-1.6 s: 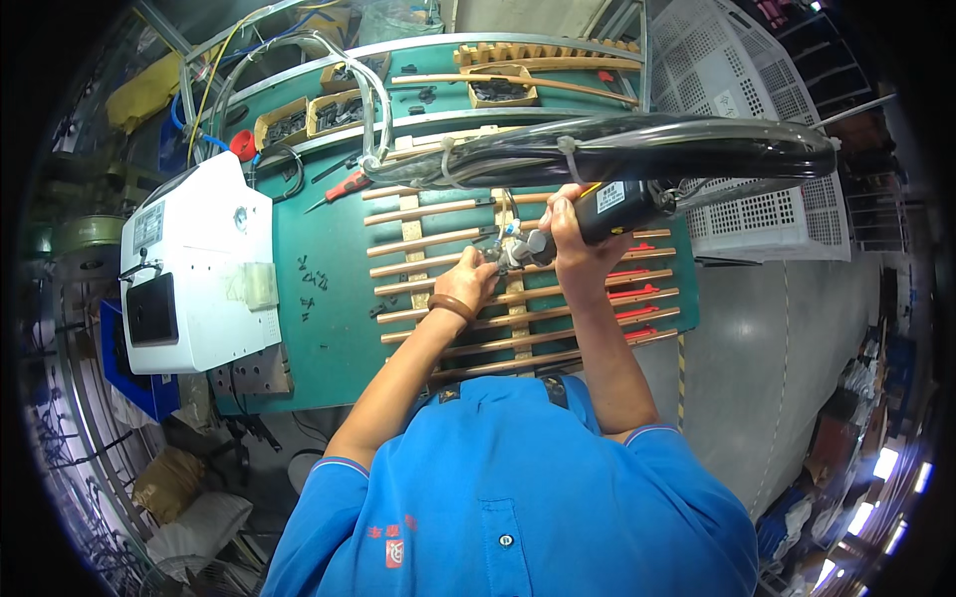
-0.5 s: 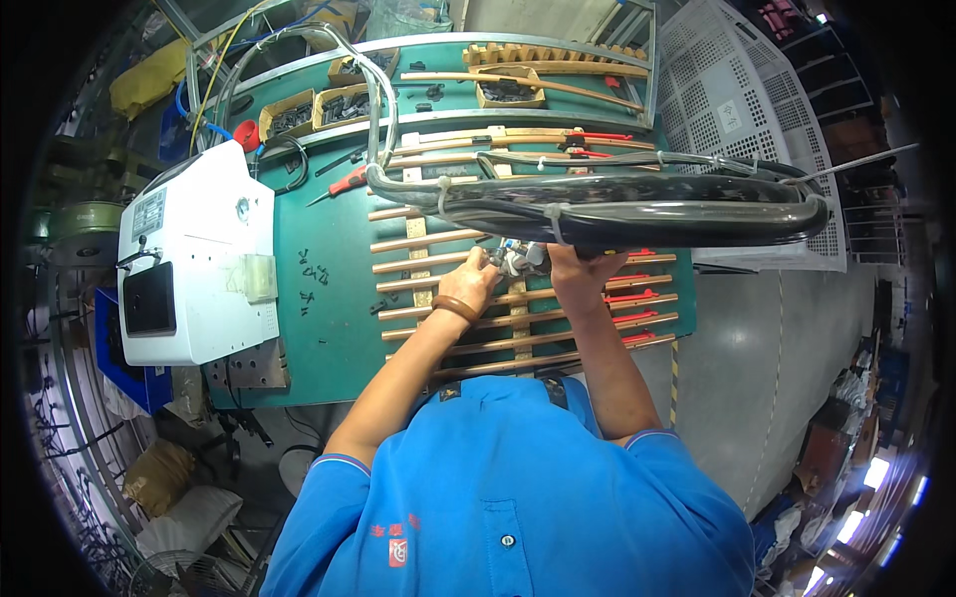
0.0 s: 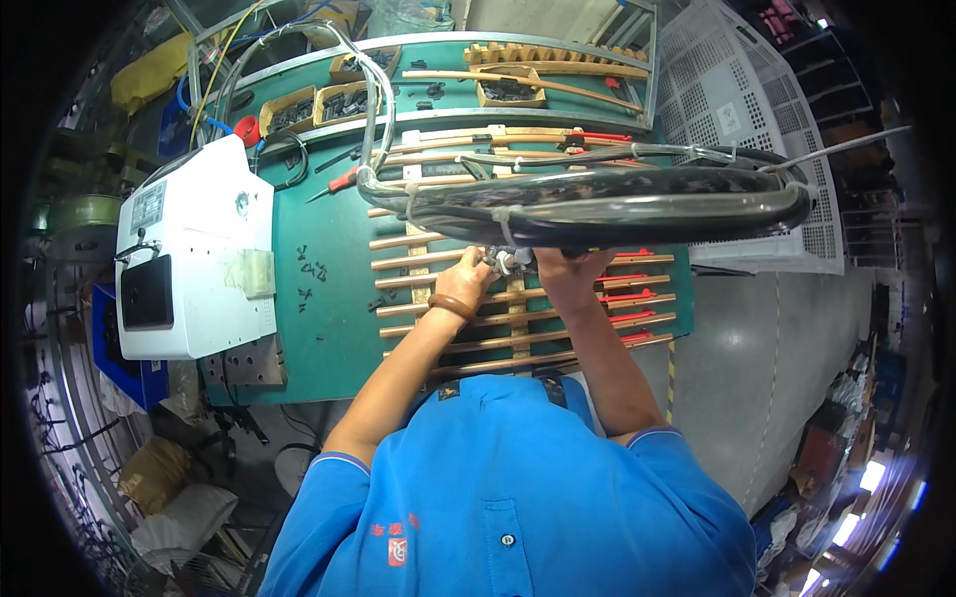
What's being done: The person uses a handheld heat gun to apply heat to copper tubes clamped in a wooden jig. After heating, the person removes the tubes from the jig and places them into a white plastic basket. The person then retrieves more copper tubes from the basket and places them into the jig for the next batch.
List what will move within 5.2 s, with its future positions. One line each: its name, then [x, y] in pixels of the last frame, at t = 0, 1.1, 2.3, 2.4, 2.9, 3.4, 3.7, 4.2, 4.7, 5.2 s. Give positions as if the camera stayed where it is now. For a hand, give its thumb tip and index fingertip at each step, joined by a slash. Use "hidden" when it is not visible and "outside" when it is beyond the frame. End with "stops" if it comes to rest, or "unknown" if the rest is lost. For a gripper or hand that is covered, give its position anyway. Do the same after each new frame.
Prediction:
black handheld power tool with hoses: [583, 249] [561, 204] [662, 204] [664, 206] [662, 224] [658, 232] [653, 236] [631, 244] [623, 247] [634, 246]
small black plastic clip: hidden hidden hidden hidden [479, 311] [486, 295] [489, 293] [499, 294] [495, 293] [455, 380]
left hand: [492, 276]/[485, 277] [491, 277]/[489, 268] [483, 275]/[478, 259] [471, 293]/[476, 275] [475, 309]/[479, 297] [484, 289]/[485, 282] [486, 289]/[489, 281] [495, 303]/[491, 291] [493, 302]/[486, 291] [449, 382]/[455, 371]
right hand: [539, 224]/[562, 223] [511, 210]/[528, 193] [604, 199]/[630, 168] [605, 205]/[628, 173] [602, 218]/[629, 185] [598, 226]/[624, 196] [595, 230]/[621, 200] [579, 237]/[605, 211] [570, 238]/[596, 214] [584, 237]/[608, 215]

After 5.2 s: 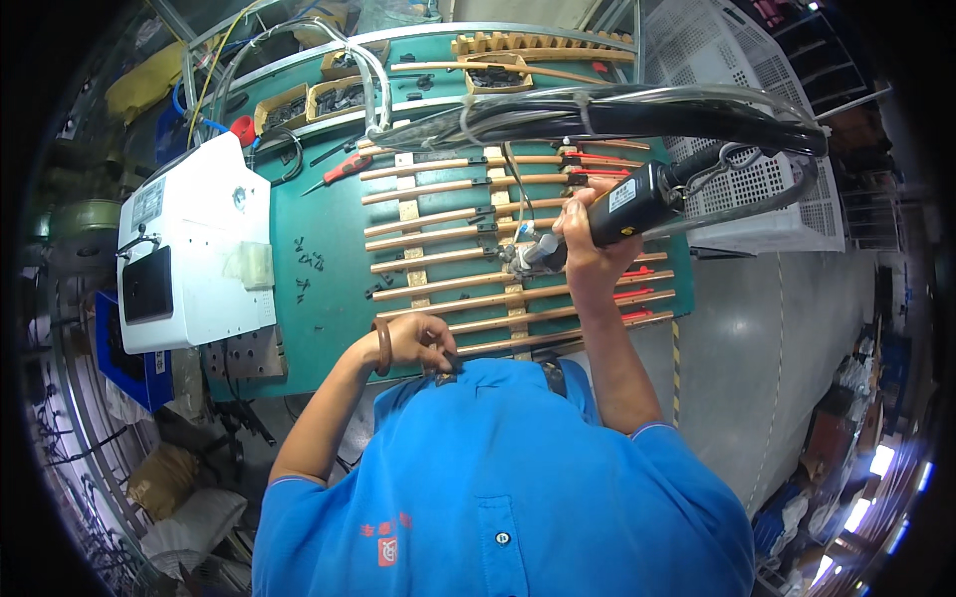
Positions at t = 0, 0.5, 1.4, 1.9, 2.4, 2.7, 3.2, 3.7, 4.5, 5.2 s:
black handheld power tool with hoses: [621, 210] [622, 207] [625, 208] [617, 219] [610, 217] [603, 225] [600, 226] [582, 249] [659, 194] [642, 216]
small black plastic clip: [453, 363] [460, 367] [474, 373] [495, 273] hidden hidden hidden hidden [493, 277] [493, 277]
left hand: [447, 365]/[453, 354] [483, 398]/[500, 392] [464, 374]/[470, 362] [490, 288]/[490, 278] [491, 286]/[490, 278] [493, 286]/[488, 279] [494, 285]/[489, 278] [493, 287]/[484, 282] [461, 279]/[463, 253] [470, 298]/[467, 278]
right hand: [571, 205]/[593, 182] [571, 202]/[591, 177] [574, 201]/[595, 178] [563, 212]/[587, 186] [551, 213]/[582, 184] [547, 217]/[574, 191] [541, 221]/[571, 193] [529, 237]/[549, 222] [602, 188]/[623, 158] [573, 213]/[595, 182]

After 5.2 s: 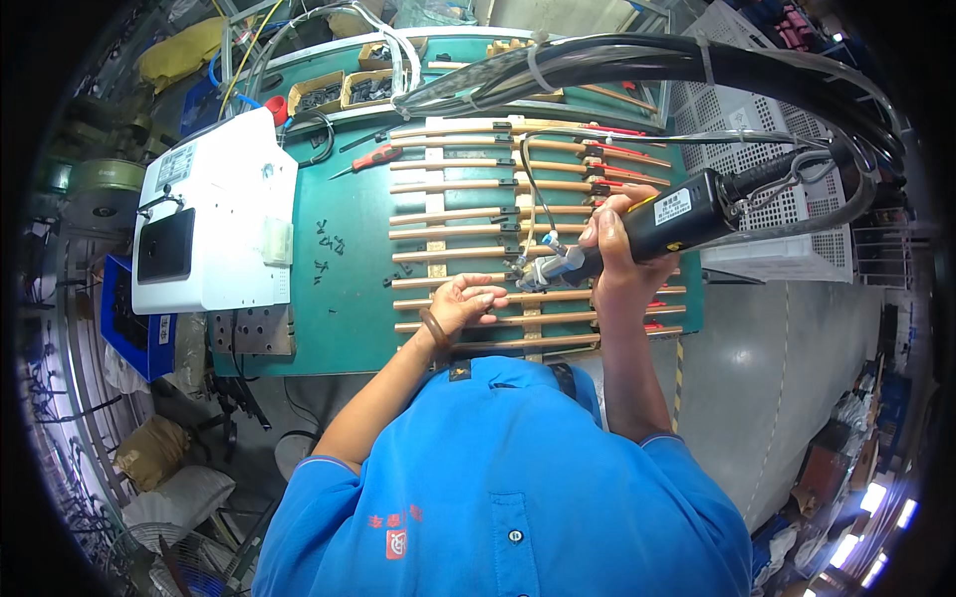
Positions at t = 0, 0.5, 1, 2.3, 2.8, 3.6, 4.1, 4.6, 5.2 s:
black handheld power tool with hoses: [666, 222] [678, 214] [673, 216] [658, 231] [652, 244] [675, 241] [661, 243] [641, 252] [636, 251]
small black plastic clip: [491, 310] hidden hidden hidden hidden [489, 303] [515, 303] [515, 303] hidden
left hand: [488, 296]/[486, 277] [318, 273]/[311, 270] [321, 266]/[317, 265] [503, 302]/[507, 300] [506, 311]/[510, 314] [490, 309]/[493, 292] [508, 309]/[506, 301] [516, 308]/[509, 298] [516, 307]/[510, 297]
right hand: [602, 214]/[625, 186] [622, 207]/[641, 182] [612, 209]/[635, 181] [589, 226]/[615, 196] [586, 241]/[611, 204] [617, 233]/[643, 205] [602, 235]/[633, 209] [588, 243]/[616, 218] [582, 243]/[609, 219]

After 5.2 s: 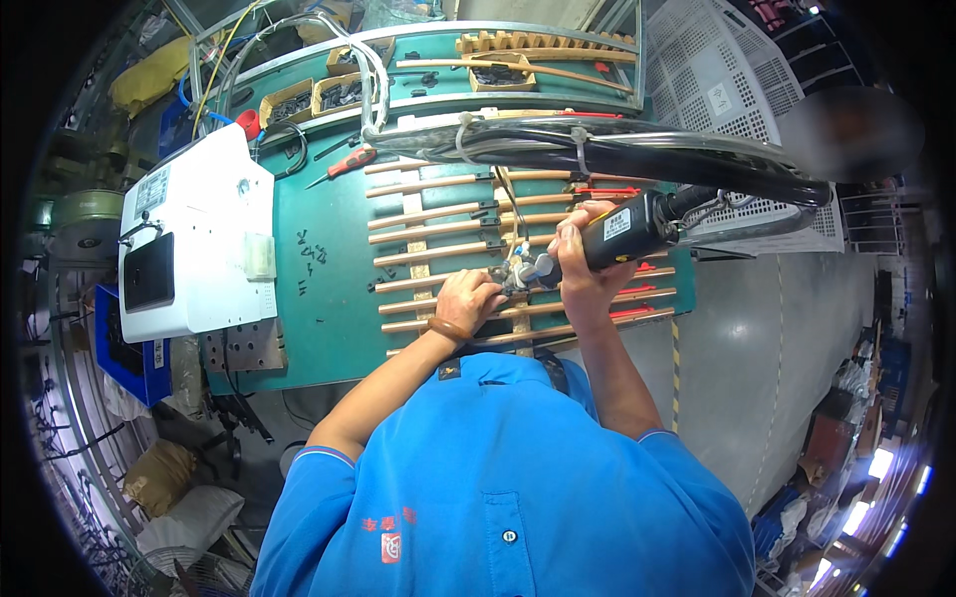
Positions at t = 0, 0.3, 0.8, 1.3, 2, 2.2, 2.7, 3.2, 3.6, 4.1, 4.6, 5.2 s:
black handheld power tool with hoses: [617, 236] [607, 244] [565, 274] [702, 188] [685, 200] [682, 201] [674, 204] [672, 218] [654, 237] [665, 245] [661, 224] [670, 209]
left hand: [503, 300]/[495, 291] [504, 300]/[494, 293] [497, 299]/[491, 289] [499, 302]/[497, 290] [331, 259]/[325, 258] [330, 257]/[324, 256] [317, 258]/[314, 258] [473, 296]/[480, 288] [457, 293]/[464, 292] [323, 288]/[319, 292] [340, 118]/[334, 109] [350, 104]/[344, 99]
right hand: [561, 232]/[586, 205] [553, 236]/[577, 213] [522, 256]/[546, 234] [641, 176]/[667, 147] [629, 191]/[648, 162] [624, 192]/[642, 162] [614, 196]/[636, 166] [604, 214]/[629, 180] [591, 235]/[618, 201] [607, 241]/[626, 212] [617, 214]/[638, 194] [623, 195]/[643, 173]

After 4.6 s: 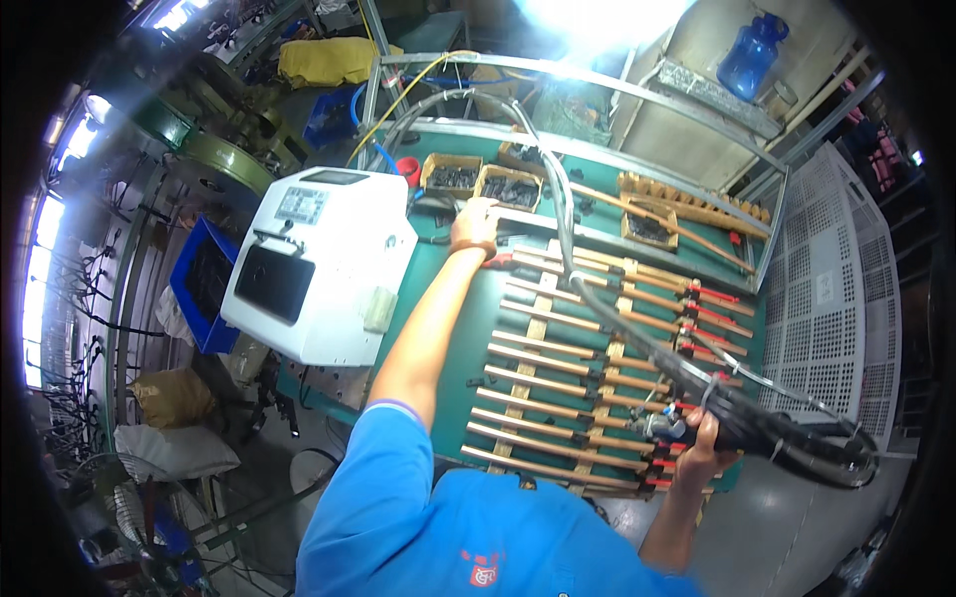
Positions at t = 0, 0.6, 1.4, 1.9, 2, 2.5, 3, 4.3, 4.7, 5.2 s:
black handheld power tool with hoses: [732, 434] [743, 429] [727, 440] [720, 469] [722, 467] [709, 466] [699, 468] [664, 472] [652, 469] [654, 463]
small black plastic clip: hidden hidden [528, 369] [569, 446] [569, 452] [577, 459] [579, 456] hidden hidden hidden
small black plastic clip: hidden hidden [499, 393] [533, 448] [529, 453] hidden hidden hidden hidden hidden
left hand: [498, 214]/[496, 202] [507, 196]/[503, 188] [511, 356]/[527, 351] [555, 431]/[564, 424] [553, 437]/[560, 429] [566, 448]/[568, 440] [565, 453]/[568, 445] [565, 451]/[563, 445] stops
right hand: [702, 414]/[725, 402] [713, 406]/[736, 390] [691, 421]/[713, 405] [681, 451]/[706, 438] [684, 450]/[710, 439] [669, 449]/[698, 434] [657, 451]/[687, 440] [625, 449]/[654, 443] [613, 456]/[633, 453] [618, 450]/[625, 452]

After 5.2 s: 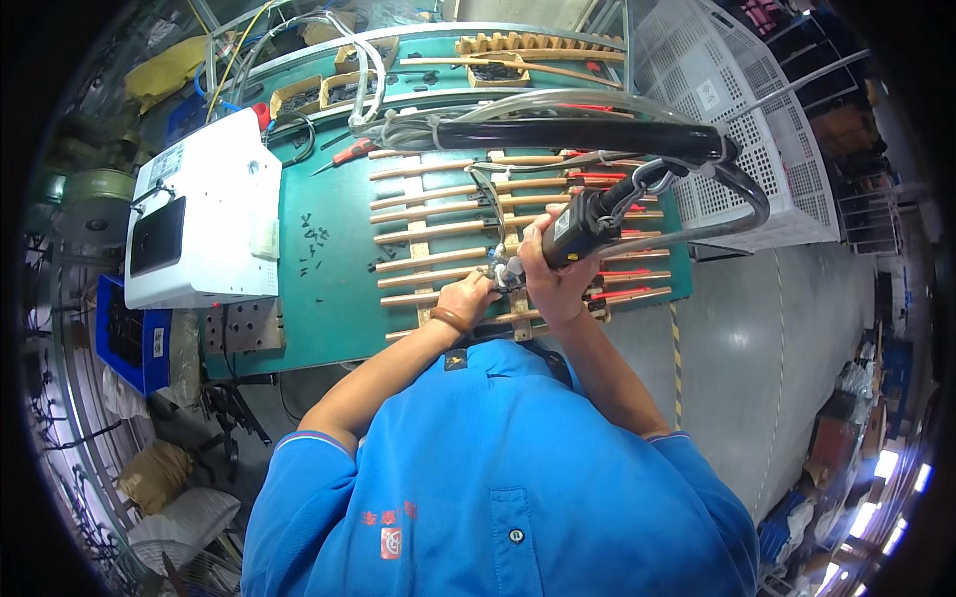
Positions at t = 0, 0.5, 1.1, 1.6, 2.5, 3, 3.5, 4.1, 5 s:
black handheld power tool with hoses: [572, 231] [564, 229] [562, 231] [676, 191] [658, 189] [656, 221] [658, 221] [647, 211] [649, 224]
left hand: [496, 296]/[488, 290] [494, 294]/[486, 282] [495, 297]/[484, 292] [448, 264]/[457, 271] [318, 313]/[308, 314] [324, 293]/[311, 298] [321, 279]/[315, 286] [452, 300]/[460, 306] [511, 324]/[515, 327]
right hand: [525, 233]/[533, 231] [519, 239]/[528, 225] [517, 239]/[527, 229] [613, 191]/[633, 165] [598, 196]/[611, 165] [592, 228]/[614, 195] [591, 227]/[612, 197] [577, 223]/[598, 188] [579, 237]/[604, 202]

